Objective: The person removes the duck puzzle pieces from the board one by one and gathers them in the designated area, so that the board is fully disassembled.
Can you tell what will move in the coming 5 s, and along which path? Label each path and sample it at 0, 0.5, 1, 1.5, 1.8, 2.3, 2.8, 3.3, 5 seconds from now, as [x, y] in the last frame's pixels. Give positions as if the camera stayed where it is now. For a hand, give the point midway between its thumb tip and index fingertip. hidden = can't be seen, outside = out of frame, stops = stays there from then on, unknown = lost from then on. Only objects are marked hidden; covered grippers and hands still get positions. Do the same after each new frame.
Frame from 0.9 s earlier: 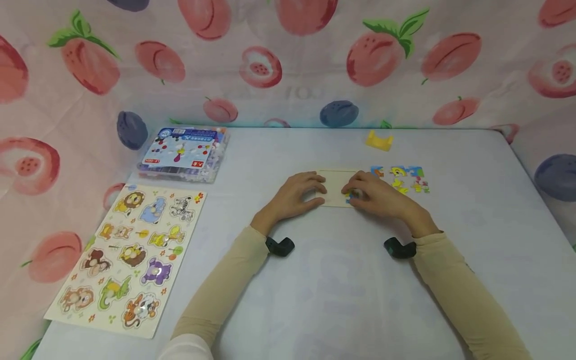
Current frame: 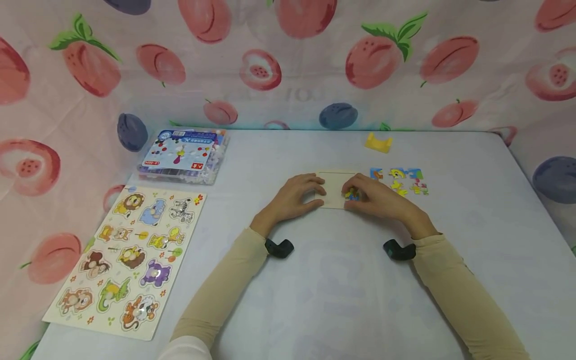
small blue and yellow duck puzzle piece: [352, 197] [351, 197] [355, 196] [367, 195] [379, 193] [393, 192] [408, 190] [416, 196] [424, 202]
right hand: [346, 200] [351, 196] [355, 194] [367, 192] [377, 189] [392, 187] [403, 187] [414, 192] [420, 198]

